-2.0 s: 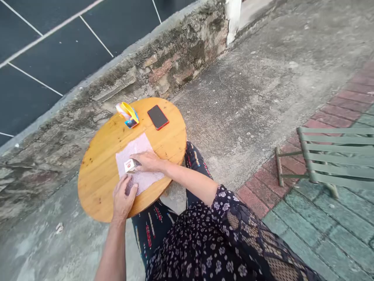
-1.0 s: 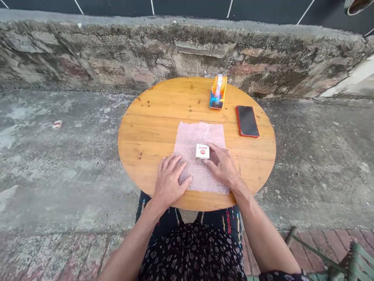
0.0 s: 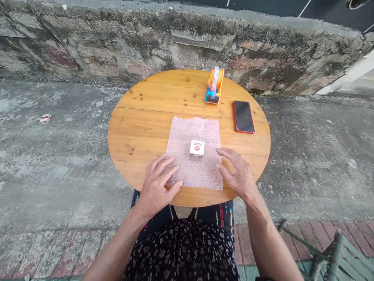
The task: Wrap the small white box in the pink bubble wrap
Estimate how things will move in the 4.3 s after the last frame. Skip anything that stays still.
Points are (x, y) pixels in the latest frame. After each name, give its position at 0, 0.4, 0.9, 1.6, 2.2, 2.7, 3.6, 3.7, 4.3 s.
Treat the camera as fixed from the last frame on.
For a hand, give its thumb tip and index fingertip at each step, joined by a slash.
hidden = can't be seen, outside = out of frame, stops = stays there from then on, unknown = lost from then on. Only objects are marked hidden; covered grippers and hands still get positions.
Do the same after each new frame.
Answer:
left hand: (180, 180)/(180, 168) (183, 188)/(187, 179) (195, 186)/(198, 181) (194, 186)/(197, 182) (193, 188)/(198, 178) (193, 169)/(196, 170) (194, 163)/(196, 165) stops
right hand: (219, 165)/(216, 151) (206, 188)/(203, 184) (212, 166)/(209, 156) (199, 154)/(196, 136) (209, 182)/(205, 184) (206, 155)/(204, 141) (196, 160)/(196, 142) (197, 160)/(197, 143) (197, 162)/(194, 147)

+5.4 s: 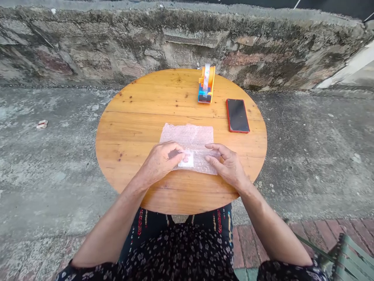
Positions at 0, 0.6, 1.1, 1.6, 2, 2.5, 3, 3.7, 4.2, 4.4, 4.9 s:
left hand: (184, 154)/(185, 156) (180, 154)/(183, 156) (182, 154)/(184, 154) (183, 151)/(184, 151) (148, 160)/(146, 157) (165, 159)/(162, 159) (173, 156)/(168, 159) (178, 156)/(172, 158) (180, 157)/(178, 156) (183, 156)/(180, 154) (182, 158)/(181, 155)
right hand: (207, 157)/(206, 148) (209, 154)/(211, 143) (199, 171)/(188, 167) (190, 167)/(183, 162) (190, 166)/(184, 164) (188, 167)/(185, 165) stops

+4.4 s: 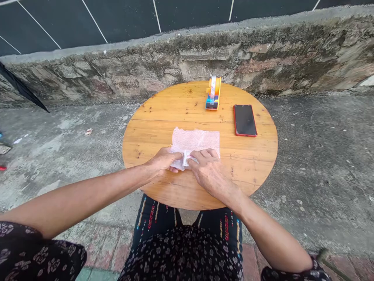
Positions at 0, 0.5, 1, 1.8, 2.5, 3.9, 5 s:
left hand: (187, 155)/(186, 154) (186, 156)/(186, 154) (186, 155)/(183, 154) (185, 163)/(192, 162) (189, 167)/(193, 166) (188, 165)/(192, 168) (190, 166)/(196, 167)
right hand: (193, 164)/(191, 165) (193, 165)/(190, 165) (193, 165)/(189, 164) (200, 163)/(192, 150) (224, 169)/(223, 167) (205, 164)/(208, 168) (200, 165)/(198, 160)

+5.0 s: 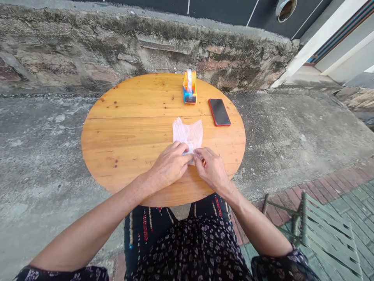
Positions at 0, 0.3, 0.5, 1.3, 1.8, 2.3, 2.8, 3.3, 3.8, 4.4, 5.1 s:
small white box with red logo: hidden hidden hidden hidden hidden hidden (187, 155) (187, 163) hidden hidden hidden
pink bubble wrap sheet: (188, 141) (189, 141) (188, 141) (183, 140) (183, 141) (183, 142) (186, 145) (187, 151) stops
left hand: (188, 160)/(192, 161) (187, 160)/(191, 161) (187, 160)/(190, 161) (184, 159)/(194, 138) (182, 159)/(194, 140) (183, 158)/(178, 154) (186, 157)/(178, 141) (187, 167)/(180, 153) (187, 166)/(189, 153) (186, 165)/(189, 151) (188, 165)/(190, 159)
right hand: (197, 157)/(193, 153) (199, 154)/(197, 154) (197, 154)/(195, 154) (192, 157)/(185, 146) (195, 165)/(185, 144) (187, 161)/(181, 147) (196, 160)/(191, 151) (197, 170)/(192, 164) (202, 152)/(190, 148) (189, 149)/(184, 153) (199, 155)/(191, 153)

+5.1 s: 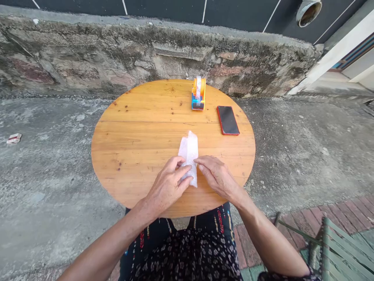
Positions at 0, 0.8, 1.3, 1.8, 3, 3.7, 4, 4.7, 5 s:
pink bubble wrap sheet: (189, 160) (188, 159) (189, 160) (189, 160) (188, 165) (186, 162) (185, 163) (186, 166) (185, 168)
left hand: (189, 176)/(192, 169) (190, 175)/(195, 171) (189, 174)/(194, 172) (189, 174)/(196, 171) (188, 169)/(192, 173) (180, 184)/(194, 165) (181, 186)/(191, 168) (179, 189)/(191, 175) (178, 189)/(191, 176)
right hand: (202, 166)/(193, 163) (194, 169)/(187, 163) (193, 189)/(192, 165) (192, 182)/(190, 164) (193, 183)/(188, 167) (188, 174)/(185, 165) (190, 177)/(185, 165) (189, 159)/(187, 159) (185, 163)/(186, 167)

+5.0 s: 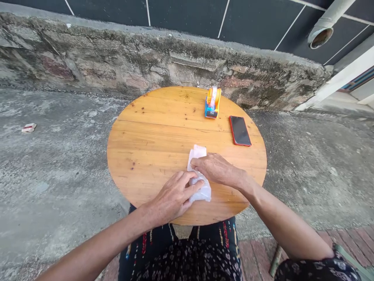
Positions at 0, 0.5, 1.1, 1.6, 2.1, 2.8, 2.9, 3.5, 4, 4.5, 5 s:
small white box with red logo: hidden hidden (200, 184) (200, 176) (200, 172) (200, 163) (201, 163) (197, 174) (194, 177) stops
pink bubble wrap sheet: (199, 175) (200, 177) (200, 172) (200, 169) (199, 166) (199, 161) (199, 161) (196, 173) stops
left hand: (190, 196)/(205, 183) (191, 195)/(206, 183) (195, 193)/(206, 175) (198, 184)/(203, 176) (198, 179)/(202, 163) (202, 155)/(205, 158) (202, 155)/(202, 157) (196, 165)/(193, 172) (193, 189)/(193, 176) (192, 186)/(195, 177) (193, 185)/(196, 175)
right hand: (198, 170)/(199, 174) (195, 169)/(192, 171) (208, 169)/(198, 164) (202, 189)/(200, 165) (199, 180)/(197, 165) (201, 163)/(200, 154) (201, 163)/(200, 154) (200, 171)/(197, 164) (199, 176)/(194, 168) (202, 153)/(197, 154) (197, 153)/(193, 158)

